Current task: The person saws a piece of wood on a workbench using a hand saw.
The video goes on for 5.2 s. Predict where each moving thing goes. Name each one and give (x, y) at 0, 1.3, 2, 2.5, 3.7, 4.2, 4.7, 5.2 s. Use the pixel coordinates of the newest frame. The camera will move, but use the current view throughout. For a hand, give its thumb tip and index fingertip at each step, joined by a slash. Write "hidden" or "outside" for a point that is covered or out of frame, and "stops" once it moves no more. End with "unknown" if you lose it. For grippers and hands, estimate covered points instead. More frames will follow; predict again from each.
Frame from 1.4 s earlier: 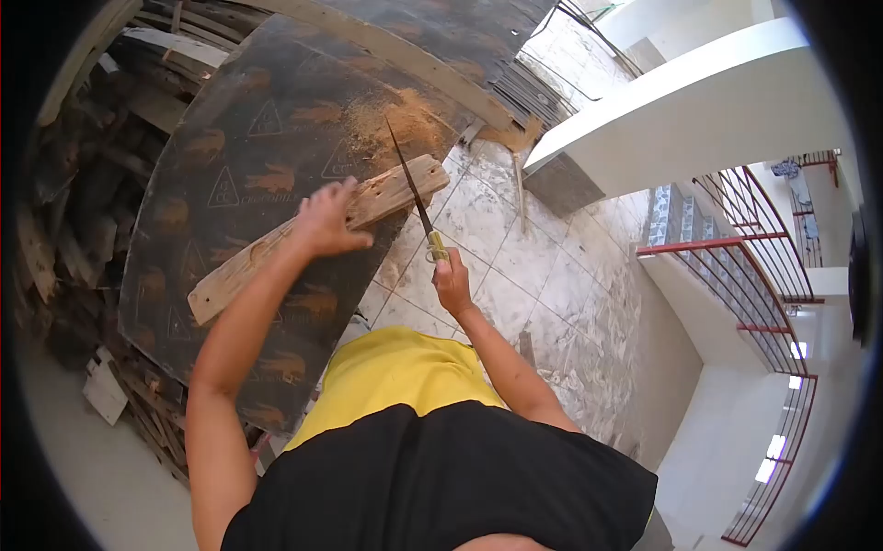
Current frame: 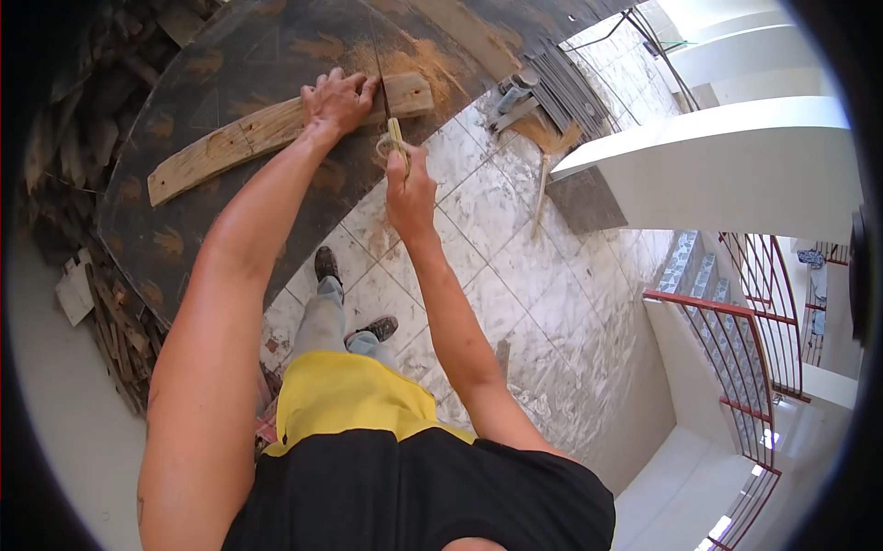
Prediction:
hand saw with yellow handle: (388, 110) (398, 166) (386, 100) (380, 67) (397, 163) (390, 122) (386, 94) (385, 84)
left hand: (375, 84)/(364, 83) (366, 123)/(360, 85) (362, 123)/(360, 85) (362, 123)/(360, 83) (359, 122)/(358, 87) (360, 123)/(360, 85) (363, 121)/(361, 84) (364, 113)/(357, 78)
right hand: (396, 168)/(400, 155) (411, 217)/(413, 201) (396, 134)/(399, 141) (389, 112)/(397, 114) (402, 208)/(405, 209) (397, 159)/(401, 166) (390, 123)/(396, 129) (397, 113)/(404, 124)

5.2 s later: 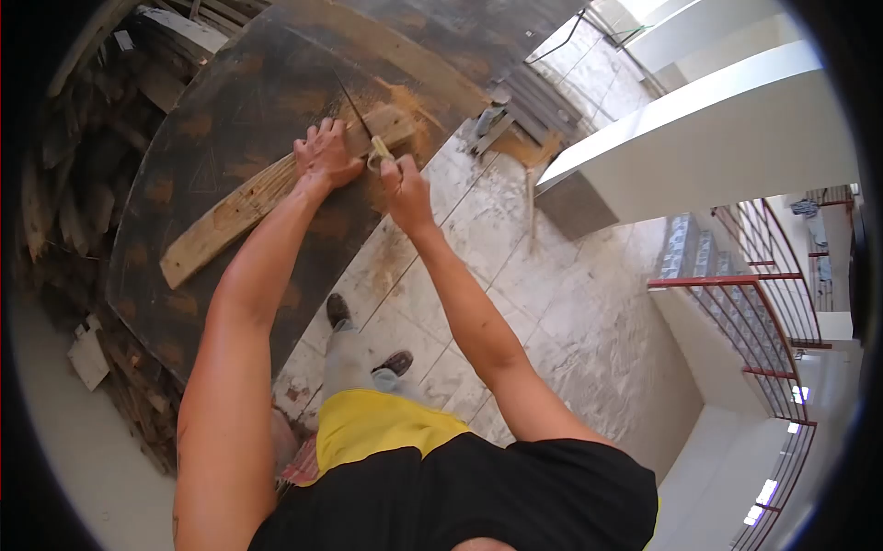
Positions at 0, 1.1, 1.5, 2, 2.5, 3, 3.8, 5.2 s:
hand saw with yellow handle: (368, 132) (405, 225) (399, 198) (413, 233) (414, 236) (396, 191) (372, 130) (374, 138)
wooden plank with nail holes: (258, 197) (264, 201) (264, 201) (266, 199) (264, 201) (262, 202) (250, 177) (255, 174)
left hand: (352, 161)/(341, 129) (363, 178)/(355, 152) (360, 169)/(352, 146) (364, 173)/(352, 145) (358, 173)/(352, 146) (351, 169)/(346, 148) (356, 157)/(342, 116) (354, 152)/(342, 118)
right hand: (384, 158)/(392, 167) (424, 273)/(424, 271) (418, 248)/(417, 244) (430, 279)/(431, 276) (427, 272)/(427, 268) (412, 232)/(414, 235) (387, 163)/(390, 162) (388, 170)/(388, 168)

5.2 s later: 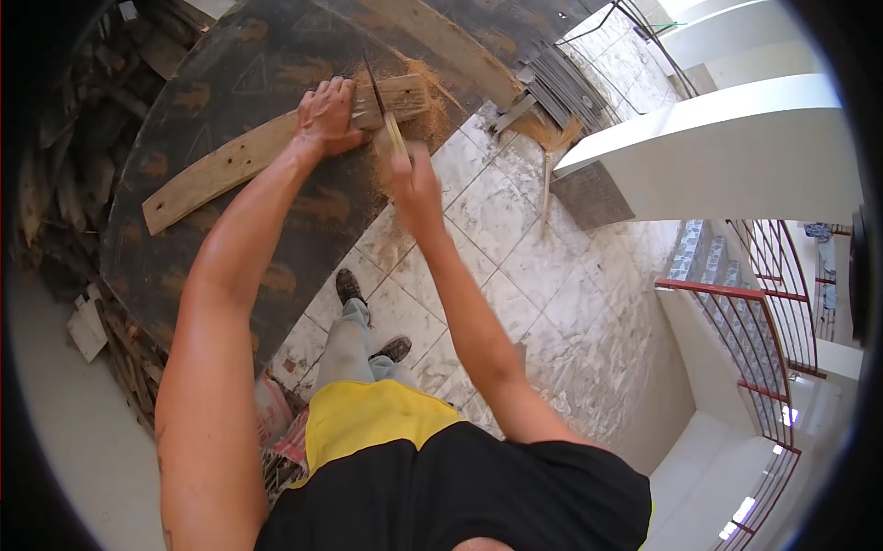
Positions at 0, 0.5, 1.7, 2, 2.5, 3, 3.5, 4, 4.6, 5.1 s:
hand saw with yellow handle: (385, 117) (385, 122) (386, 113) (387, 141) (379, 103) (364, 63) (377, 107) (381, 108) (352, 112) (340, 85)
wooden plank with nail holes: (252, 152) (252, 153) (251, 150) (256, 144) (243, 149) (238, 137) (240, 136) (242, 134) (222, 150) (217, 160)
left hand: (363, 130)/(351, 92) (360, 129)/(348, 92) (362, 118)/(350, 87) (363, 141)/(357, 103) (352, 122)/(353, 83) (348, 109)/(336, 81) (347, 114)/(339, 83) (351, 113)/(341, 80) (326, 121)/(313, 84) (325, 117)/(314, 84)
right hand: (399, 155)/(399, 151) (404, 175)/(401, 164) (398, 148)/(401, 149) (387, 180)/(390, 177) (384, 129)/(390, 131) (372, 90)/(377, 101) (402, 151)/(406, 161) (400, 146)/(403, 151) (369, 151)/(374, 148) (358, 118)/(366, 123)

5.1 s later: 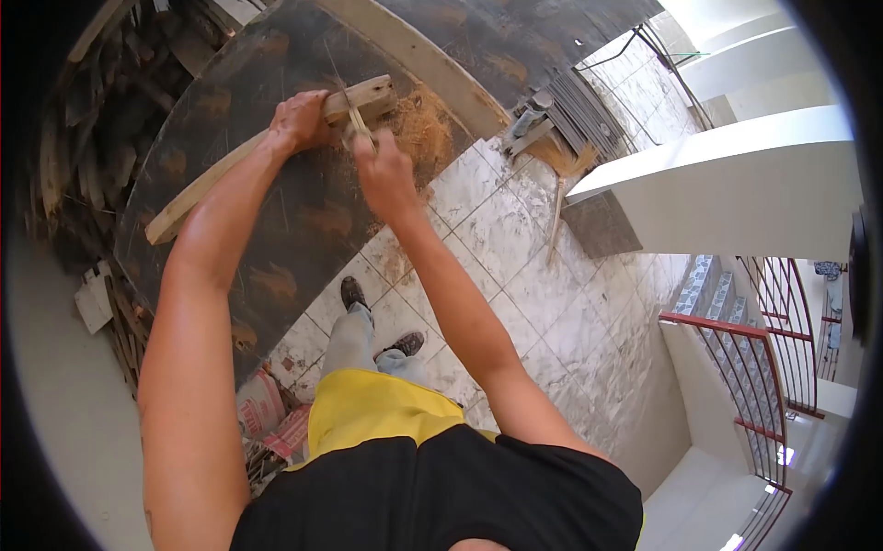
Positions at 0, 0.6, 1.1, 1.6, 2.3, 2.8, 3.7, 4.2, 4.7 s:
hand saw with yellow handle: (349, 106) (373, 132) (375, 124) (454, 124) (404, 74) (415, 76) stops
wooden plank with nail holes: (235, 163) (239, 151) (236, 151) (247, 125) stops
small wooden offcut block: hidden (363, 65) (363, 65) (363, 65) (359, 65) (230, 379) hidden hidden hidden
left hand: (336, 133)/(328, 100) (337, 123)/(327, 95) (336, 124)/(326, 93) (358, 128)/(352, 80) (375, 81)/(345, 65) (228, 378)/(223, 374) (248, 488)/(253, 478) (163, 484)/(166, 473) unknown
right hand: (363, 139)/(371, 143) (398, 175)/(399, 178) (391, 166)/(390, 170) (472, 147)/(467, 155) (417, 108)/(426, 89) (267, 313)/(262, 306) unknown

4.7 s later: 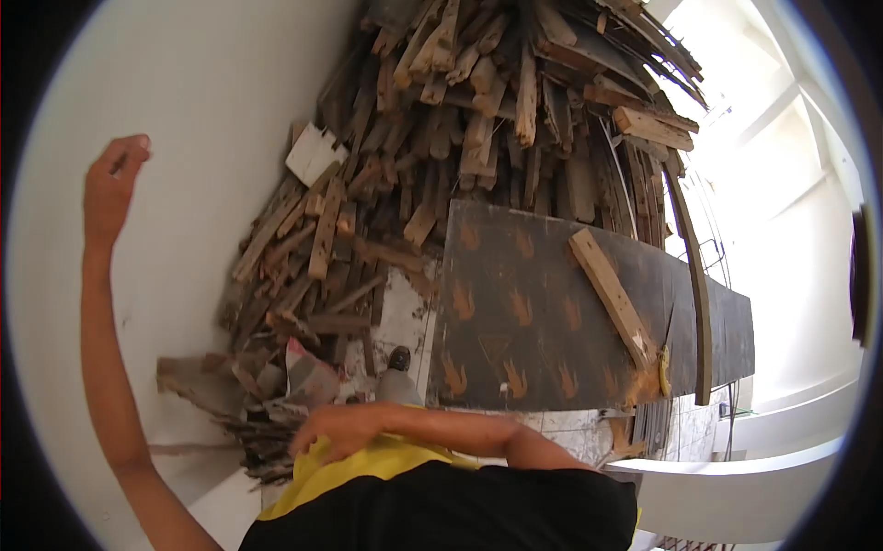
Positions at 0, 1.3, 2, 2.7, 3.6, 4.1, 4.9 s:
thick weathered timber beam: hidden (465, 38) (465, 38) (465, 38) (474, 30) (475, 17) (478, 23)
right hand: (327, 460)/(298, 445) (464, 62)/(481, 62) (465, 98)/(488, 88) unknown

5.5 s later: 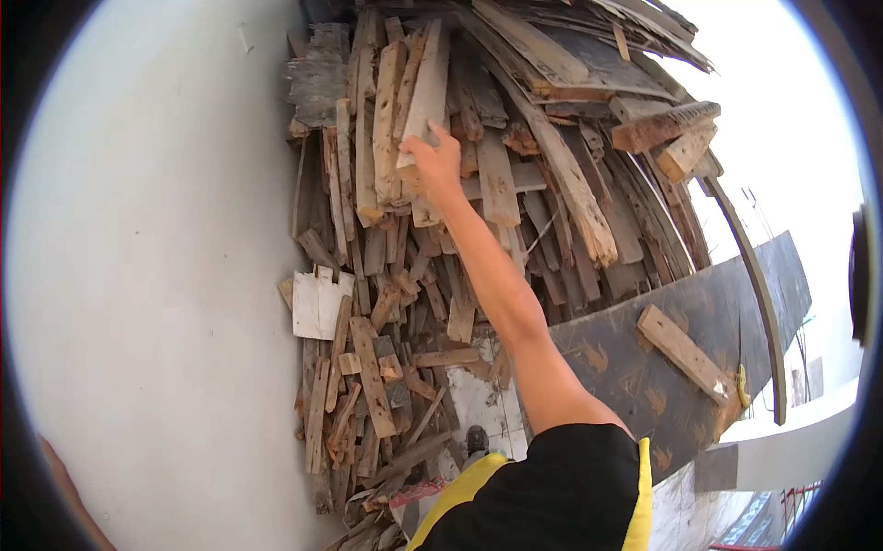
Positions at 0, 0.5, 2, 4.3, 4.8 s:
thick weathered timber beam: (428, 91) (389, 51) (378, 92) hidden hidden
right hand: (406, 147)/(427, 128) (367, 100)/(389, 82) (378, 123)/(380, 114) unknown

